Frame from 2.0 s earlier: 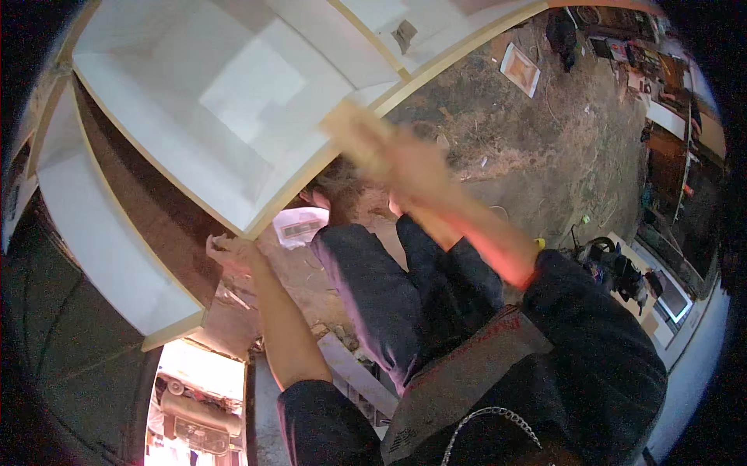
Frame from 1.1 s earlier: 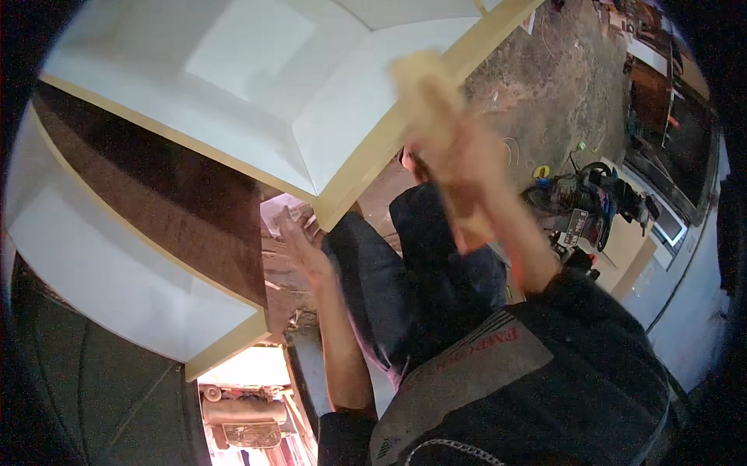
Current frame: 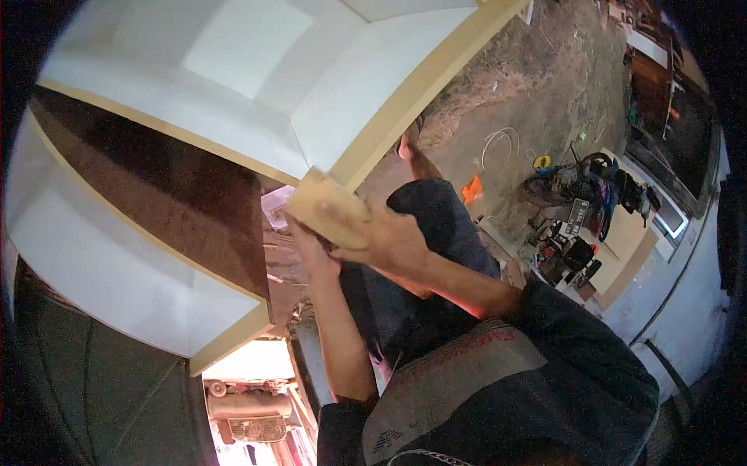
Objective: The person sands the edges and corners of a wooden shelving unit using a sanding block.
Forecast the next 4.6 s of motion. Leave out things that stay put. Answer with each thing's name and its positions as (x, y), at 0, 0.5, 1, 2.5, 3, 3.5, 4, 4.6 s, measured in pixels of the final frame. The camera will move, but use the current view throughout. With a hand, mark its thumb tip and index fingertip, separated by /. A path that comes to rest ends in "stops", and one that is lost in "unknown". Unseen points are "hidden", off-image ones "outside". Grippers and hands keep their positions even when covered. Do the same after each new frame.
long wooden sanding block with red sandpaper: (365, 235) (393, 194) (424, 153) (521, 38) (512, 56) (473, 101) (669, 213) (598, 181)
left hand: (286, 210)/(313, 196) (282, 206)/(318, 187) (284, 198)/(314, 181) (307, 150)/(270, 160) (304, 130)/(272, 147) (311, 117)/(279, 132) (274, 252)/(218, 213) (286, 209)/(272, 197)
right hand: (344, 260)/(335, 208) (386, 197)/(380, 163) (410, 139)/(428, 100) (507, 15)/outside (489, 40)/(492, 16) (450, 88)/(453, 43) unknown

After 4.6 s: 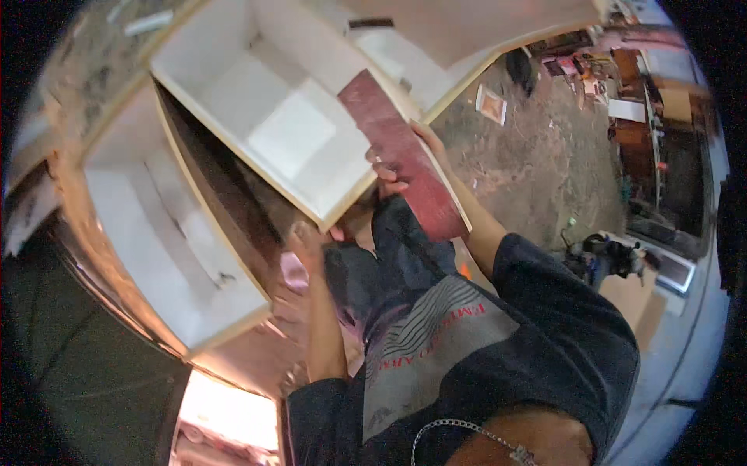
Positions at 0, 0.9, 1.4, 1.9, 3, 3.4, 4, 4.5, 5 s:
long wooden sanding block with red sandpaper: (404, 157) (380, 247) (371, 229) (361, 233) (404, 180) (408, 176) (407, 183) (434, 154) (455, 122)
left hand: (304, 223)/(297, 221) (320, 243)/(321, 240) (327, 229)/(308, 225) (317, 233)/(309, 238) unknown
right hand: (411, 119)/(369, 134) (458, 216)/(409, 223) (366, 241)/(355, 211) (347, 242)/(341, 205) (387, 179)/(395, 153) (389, 172)/(396, 146) (390, 179)/(388, 152) (421, 141)/(418, 121) (446, 115)/(452, 107)

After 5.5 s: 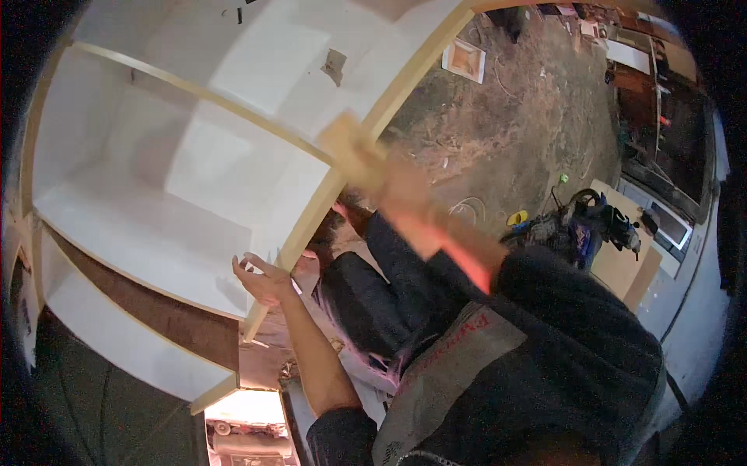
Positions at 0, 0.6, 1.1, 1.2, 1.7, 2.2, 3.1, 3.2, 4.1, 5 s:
long wooden sanding block with red sandpaper: (381, 184) (343, 249) (343, 246) (329, 275) (318, 285) (353, 238) (409, 139) (381, 188) (464, 70) (375, 228)
left hand: (248, 254)/(236, 259) (252, 251)/(241, 256) (255, 250)/(240, 251) (251, 267)/(235, 265) (256, 318)/(262, 305) (258, 310)/(268, 294) (222, 322)/(213, 315) (238, 294)/(224, 286) (272, 188)/(260, 202) (263, 230)/(237, 228)
right hand: (367, 179)/(365, 147) (325, 250)/(315, 211) (323, 235)/(317, 194) (309, 272)/(295, 233) (293, 284)/(291, 248) (310, 237)/(325, 196) (375, 136)/(389, 101) (346, 182)/(349, 144) (421, 76)/(423, 58) (368, 191)/(370, 164)

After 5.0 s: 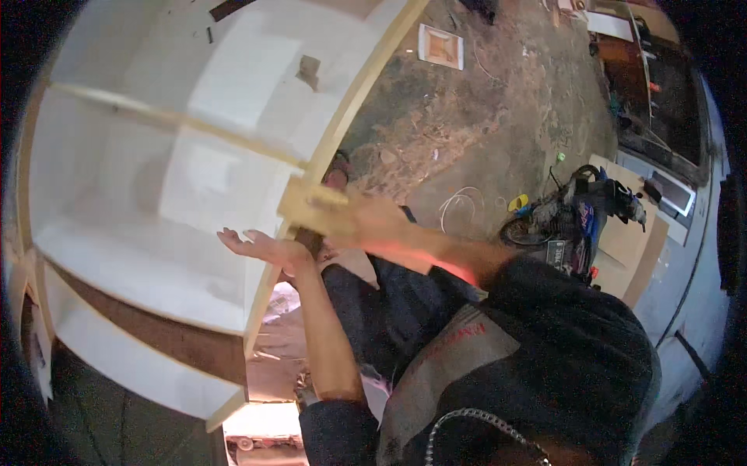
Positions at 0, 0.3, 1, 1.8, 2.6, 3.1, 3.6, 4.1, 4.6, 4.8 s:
long wooden sanding block with red sandpaper: (358, 226) (405, 123) (313, 279) (286, 335) (342, 299) (311, 326) (297, 338) (283, 341) (275, 348) (275, 340)
left hand: (243, 237)/(220, 238) (222, 339)/(214, 339) (243, 319)/(256, 309) (251, 317)/(261, 308) (247, 333)/(230, 328) (251, 335)/(227, 335) (253, 331)/(232, 327) (243, 327)/(255, 315) (247, 320)/(260, 304) (246, 321)/(259, 303)
right hand: (347, 188)/(348, 161) (361, 115)/(379, 79) (284, 275)/(288, 243) (268, 334)/(252, 305) (315, 286)/(327, 245) (290, 323)/(294, 276) (280, 341)/(275, 295) (270, 344)/(252, 307) (261, 351)/(241, 321) (258, 344)/(242, 310)

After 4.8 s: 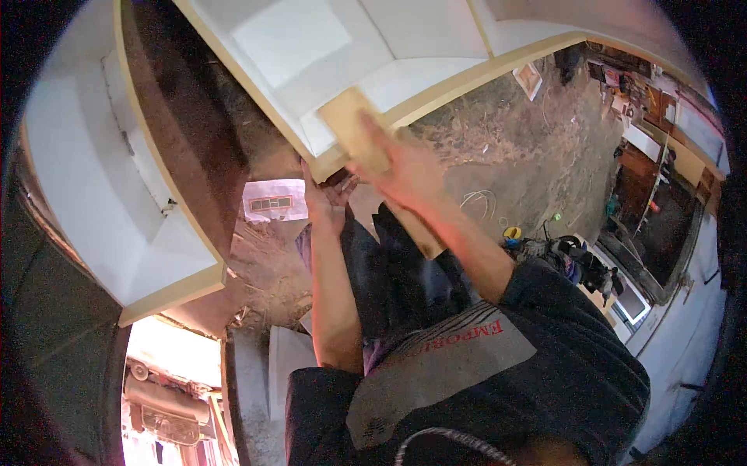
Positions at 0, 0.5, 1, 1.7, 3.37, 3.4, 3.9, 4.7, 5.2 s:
long wooden sanding block with red sandpaper: (385, 175) (496, 114) (492, 108) (525, 86) (575, 63) (572, 64) (585, 63) (567, 72) (549, 79)
left hand: (304, 163)/(327, 156) (291, 174)/(309, 170) (227, 198)/(239, 189) (467, 44)/(448, 33) (453, 50)/(426, 45) (453, 51)/(426, 46) (452, 49)/(428, 45) (446, 44)/(425, 46) (476, 44)/(443, 33)
right hand: (351, 173)/(364, 117) (468, 87)/(487, 82) (468, 92)/(478, 76) (544, 52)/(542, 41) (564, 55)/(560, 45) (565, 52)/(562, 43) (578, 41)/(573, 36) (564, 51)/(560, 38) (555, 57)/(552, 46)

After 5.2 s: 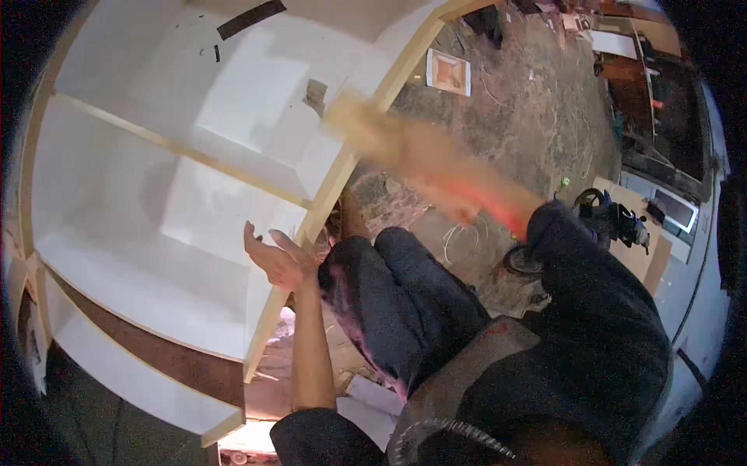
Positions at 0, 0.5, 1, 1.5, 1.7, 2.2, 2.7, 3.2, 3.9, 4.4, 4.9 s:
long wooden sanding block with red sandpaper: (402, 160) (364, 218) (330, 279) (302, 330) (304, 335) (282, 375) (282, 380) (309, 328) (278, 381) (274, 386) (280, 373)
left hand: (270, 232)/(247, 228) (221, 366)/(221, 363) (228, 370)/(219, 357) (240, 374)/(230, 356) (232, 376)/(242, 346) (234, 375)/(249, 344) (236, 371)/(252, 343) (236, 378)/(251, 349) (235, 377)/(251, 353) (228, 376)/(254, 351) (226, 383)/(238, 369)
right hand: (392, 122)/(390, 94) (334, 208)/(338, 180) (303, 280)/(309, 254) (284, 330)/(285, 309) (287, 331)/(283, 300) (269, 371)/(260, 342) (275, 358)/(268, 338) (284, 336)/(287, 305) (264, 387)/(251, 358) (267, 387)/(248, 364) (268, 378)/(254, 350)

